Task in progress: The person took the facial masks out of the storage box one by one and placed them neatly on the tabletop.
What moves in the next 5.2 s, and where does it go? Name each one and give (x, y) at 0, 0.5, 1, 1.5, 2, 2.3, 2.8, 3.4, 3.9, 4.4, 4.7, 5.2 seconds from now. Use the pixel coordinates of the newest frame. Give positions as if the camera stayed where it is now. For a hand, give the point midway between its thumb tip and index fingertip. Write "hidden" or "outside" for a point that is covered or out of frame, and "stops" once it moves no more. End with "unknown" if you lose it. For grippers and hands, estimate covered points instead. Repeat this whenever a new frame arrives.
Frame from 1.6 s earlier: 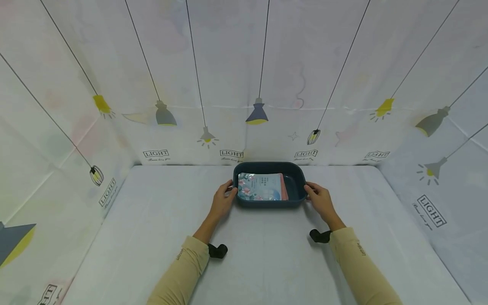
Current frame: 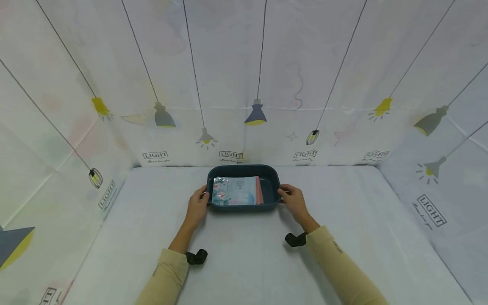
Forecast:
dark teal storage box: (243, 188) (229, 189) (219, 190) stops
blue floral facial mask packet: (234, 191) (221, 192) (210, 193) (211, 192) (210, 194) (210, 193) (210, 193) (210, 193) (210, 193) (209, 193) (208, 192) (208, 189)
left hand: (214, 188) (200, 189) (189, 189) stops
right hand: (284, 187) (270, 188) (259, 190) (259, 190) (260, 190) (259, 190) (260, 190) (252, 179) (238, 188) (235, 190) (230, 189) (232, 184)

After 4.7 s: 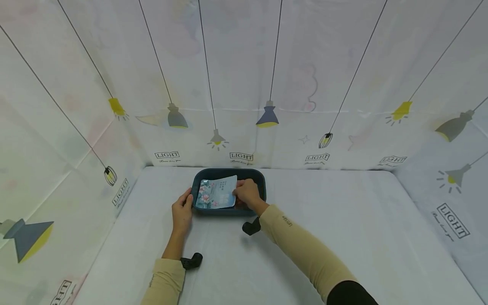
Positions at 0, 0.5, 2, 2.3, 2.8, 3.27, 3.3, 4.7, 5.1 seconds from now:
blue floral facial mask packet: (217, 193) (218, 189) (249, 178) (256, 177) (270, 173) (284, 172) (285, 172) (287, 184) (287, 185)
right hand: (239, 191) (242, 186) (274, 173) (281, 172) (295, 170) (309, 170) (310, 170) (310, 182) (311, 185)

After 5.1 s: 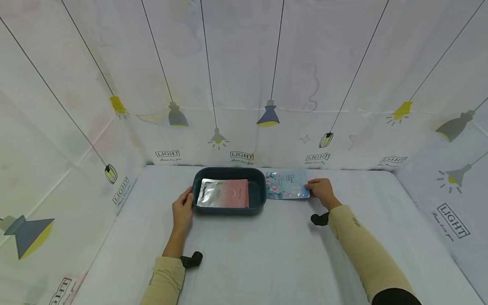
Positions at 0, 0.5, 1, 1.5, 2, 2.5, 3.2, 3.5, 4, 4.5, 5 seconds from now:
right hand: (311, 184) (312, 187) (313, 187) (308, 183) (301, 177) (290, 171) (272, 170) (265, 172) (252, 182) (249, 191) (247, 189)

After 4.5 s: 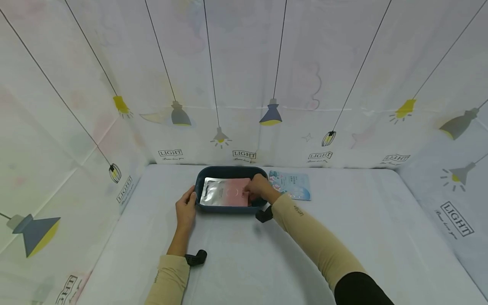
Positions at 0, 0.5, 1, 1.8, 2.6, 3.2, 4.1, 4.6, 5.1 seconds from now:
pink and silver facial mask packet: (225, 191) (225, 191) (223, 190) (226, 188) (240, 183) (258, 175) (288, 170) (302, 171) (315, 172)
right hand: (251, 190) (249, 188) (248, 189) (249, 182) (265, 176) (284, 170) (315, 168) (328, 168) (341, 169)

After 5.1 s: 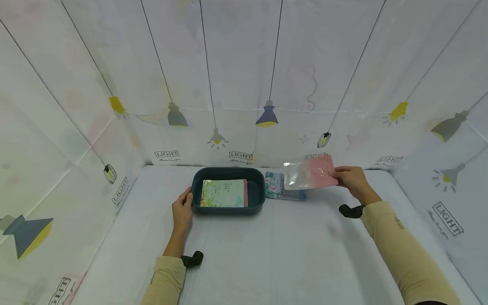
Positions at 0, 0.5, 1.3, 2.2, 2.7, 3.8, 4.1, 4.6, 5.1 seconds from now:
pink and silver facial mask packet: (310, 173) (322, 178) (332, 184) (328, 191) (327, 190) (330, 191) stops
right hand: (336, 170) (348, 175) (358, 182) (358, 190) (354, 201) (354, 192) (343, 187) (317, 181) (293, 175)

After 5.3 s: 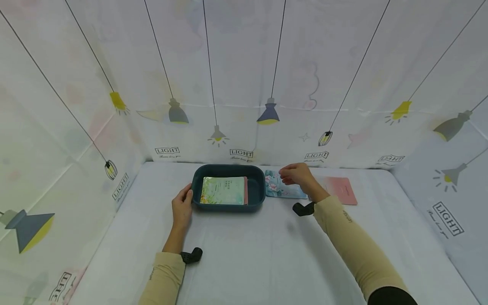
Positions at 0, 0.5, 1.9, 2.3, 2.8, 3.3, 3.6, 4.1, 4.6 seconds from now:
green floral facial mask packet: (223, 191) (223, 191) (220, 190) (219, 190) (218, 188) (224, 185) (231, 183) (241, 180) (252, 178)
right hand: (286, 171) (271, 165) (245, 188) (243, 188) (241, 186) (247, 181) (253, 178) (265, 175) (278, 176)

